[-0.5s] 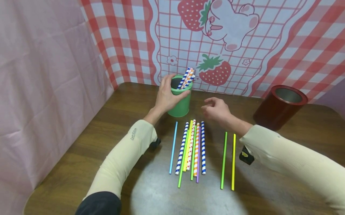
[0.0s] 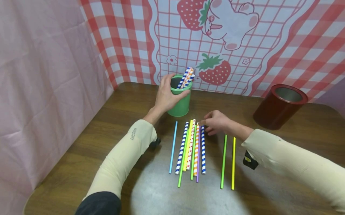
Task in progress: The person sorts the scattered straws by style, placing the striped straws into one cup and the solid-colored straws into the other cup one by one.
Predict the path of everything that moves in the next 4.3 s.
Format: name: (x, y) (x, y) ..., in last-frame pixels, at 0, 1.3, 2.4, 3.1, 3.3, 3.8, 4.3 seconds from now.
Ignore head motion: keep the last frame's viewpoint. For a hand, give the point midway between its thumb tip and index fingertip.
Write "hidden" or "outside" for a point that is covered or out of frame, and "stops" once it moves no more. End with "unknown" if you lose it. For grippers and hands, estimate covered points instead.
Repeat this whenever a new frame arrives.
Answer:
blue and white striped straw: (203, 148) (206, 143) (203, 99) (207, 74) (207, 70) (204, 71) (192, 79)
right hand: (205, 121) (206, 120) (220, 79) (231, 62) (231, 58) (225, 60) (214, 66)

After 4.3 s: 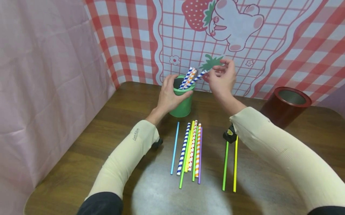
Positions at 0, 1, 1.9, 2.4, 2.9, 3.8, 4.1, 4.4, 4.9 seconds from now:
orange and white striped straw: (198, 150) (198, 150) (198, 150) (198, 150) (203, 153) (201, 141) (201, 130) (200, 116) (205, 92)
thin purple straw: (201, 155) (201, 155) (201, 155) (201, 155) (206, 163) (209, 159) stops
right hand: (218, 67) (211, 94) (205, 119) (201, 128) (202, 129) (204, 115) (207, 104) (212, 93) (225, 73)

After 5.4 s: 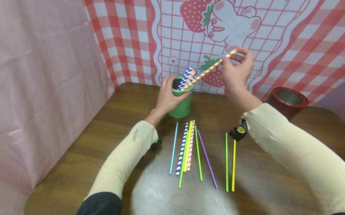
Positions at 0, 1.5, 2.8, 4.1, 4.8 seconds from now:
orange and white striped straw: (209, 70) (189, 82) stops
white straw with red dots: (191, 146) (191, 146) (191, 146) (192, 147) (194, 135)
right hand: (232, 55) (216, 82) (196, 122) (191, 128) (195, 114)

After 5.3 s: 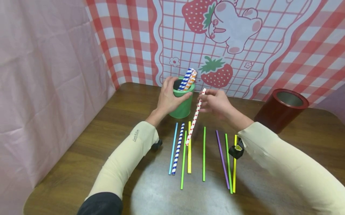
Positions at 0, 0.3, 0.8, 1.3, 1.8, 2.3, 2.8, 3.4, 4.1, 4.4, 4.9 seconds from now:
white straw with red dots: (196, 117) (199, 102) (209, 73) (207, 66) (202, 73) (197, 79) (191, 81) stops
right hand: (202, 95) (210, 82) (227, 56) (221, 51) (212, 61) (207, 70) (207, 76) (205, 89) (197, 111) (196, 118) (192, 126)

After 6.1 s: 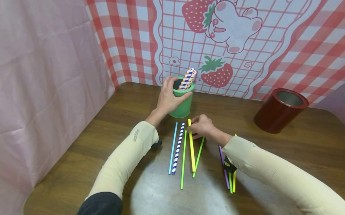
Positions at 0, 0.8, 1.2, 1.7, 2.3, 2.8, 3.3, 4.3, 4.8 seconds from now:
thick yellow straw: (192, 145) (194, 121) (195, 112) (197, 99) (203, 81) (209, 70) (210, 66) (204, 69) (201, 72)
right hand: (192, 127) (199, 100) (201, 92) (207, 80) (216, 66) (224, 55) (227, 53) (217, 58) (211, 63)

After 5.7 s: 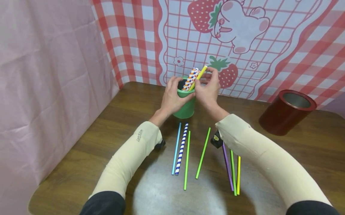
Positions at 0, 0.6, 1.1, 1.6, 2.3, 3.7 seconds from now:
right hand: (204, 75) (202, 78) (203, 85) (199, 96) (189, 119) (188, 131)

